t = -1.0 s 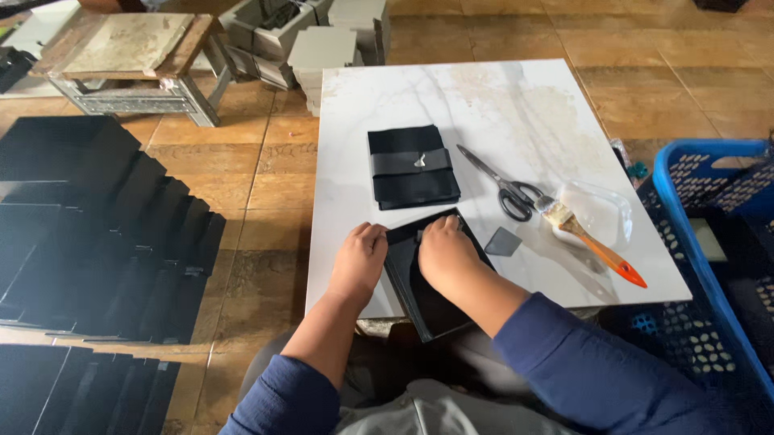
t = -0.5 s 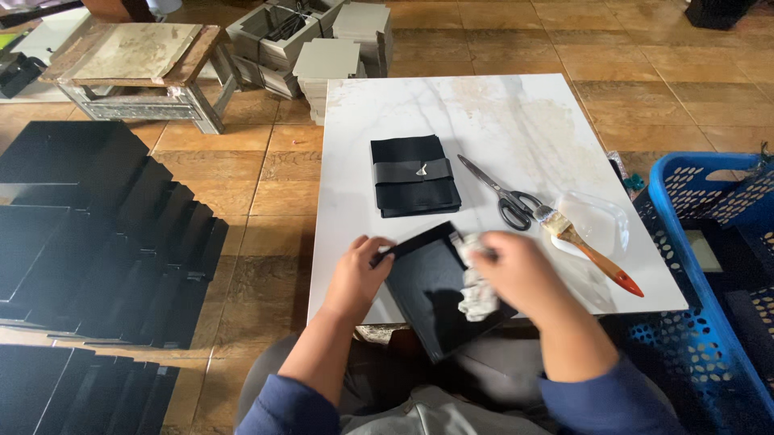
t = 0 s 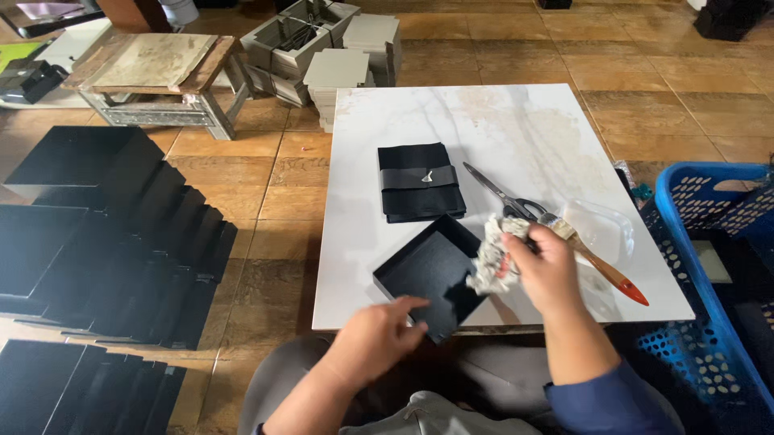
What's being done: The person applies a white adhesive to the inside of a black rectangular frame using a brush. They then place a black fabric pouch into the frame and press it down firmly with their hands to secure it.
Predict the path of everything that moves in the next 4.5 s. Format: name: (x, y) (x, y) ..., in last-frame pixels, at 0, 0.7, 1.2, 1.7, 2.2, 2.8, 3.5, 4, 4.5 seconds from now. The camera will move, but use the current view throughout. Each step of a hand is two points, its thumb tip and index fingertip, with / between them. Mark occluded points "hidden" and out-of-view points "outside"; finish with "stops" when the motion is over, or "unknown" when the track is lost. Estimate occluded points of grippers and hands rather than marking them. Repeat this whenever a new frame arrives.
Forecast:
shallow black box: (431, 275) (433, 284) (445, 277) (443, 278) (460, 295) stops
crumpled white rag: (497, 255) (427, 252) (409, 272) (488, 258) (525, 232) (442, 259) (426, 260) (456, 260) (430, 288)
left hand: (422, 329)/(427, 305) (382, 269)/(399, 254) (387, 268)/(399, 255) (387, 268)/(400, 254) (420, 319)/(416, 294) (409, 265)/(413, 235) (405, 264)/(412, 236) (408, 265)/(410, 238) (396, 257)/(405, 248)
right hand: (505, 241)/(506, 247) (442, 253)/(441, 255) (425, 290)/(422, 287) (431, 247)/(456, 246) (526, 224)/(539, 218) (457, 266)/(451, 255) (423, 287)/(425, 274) (460, 280)/(463, 282) (433, 318)/(429, 317)

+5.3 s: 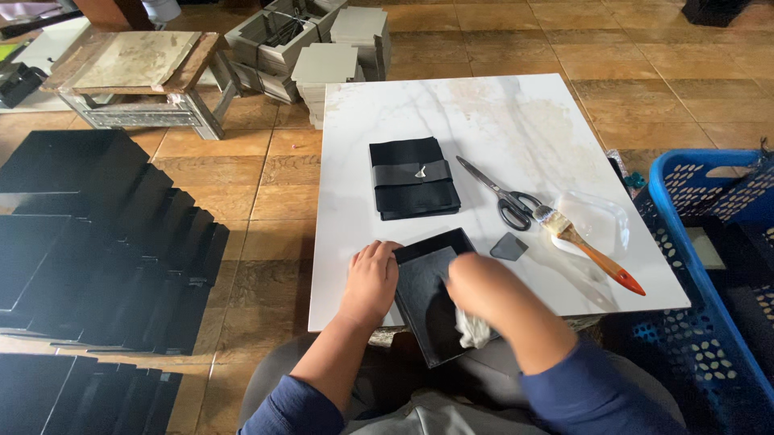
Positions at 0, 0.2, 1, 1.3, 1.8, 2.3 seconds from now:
shallow black box: (445, 296) (446, 296) (438, 286) (431, 279) (419, 292) (389, 286)
crumpled white rag: (472, 321) (425, 258) (515, 197) (441, 221) stops
left hand: (391, 256)/(400, 249) (392, 253)/(401, 249) (370, 248)/(382, 240) (362, 250)/(374, 240) (351, 268)/(357, 261) (362, 291)/(319, 254)
right hand: (457, 288)/(467, 294) (435, 273)/(438, 280) (526, 203)/(523, 190) (473, 232)/(466, 233) (483, 303)/(481, 289) (464, 281)/(457, 276)

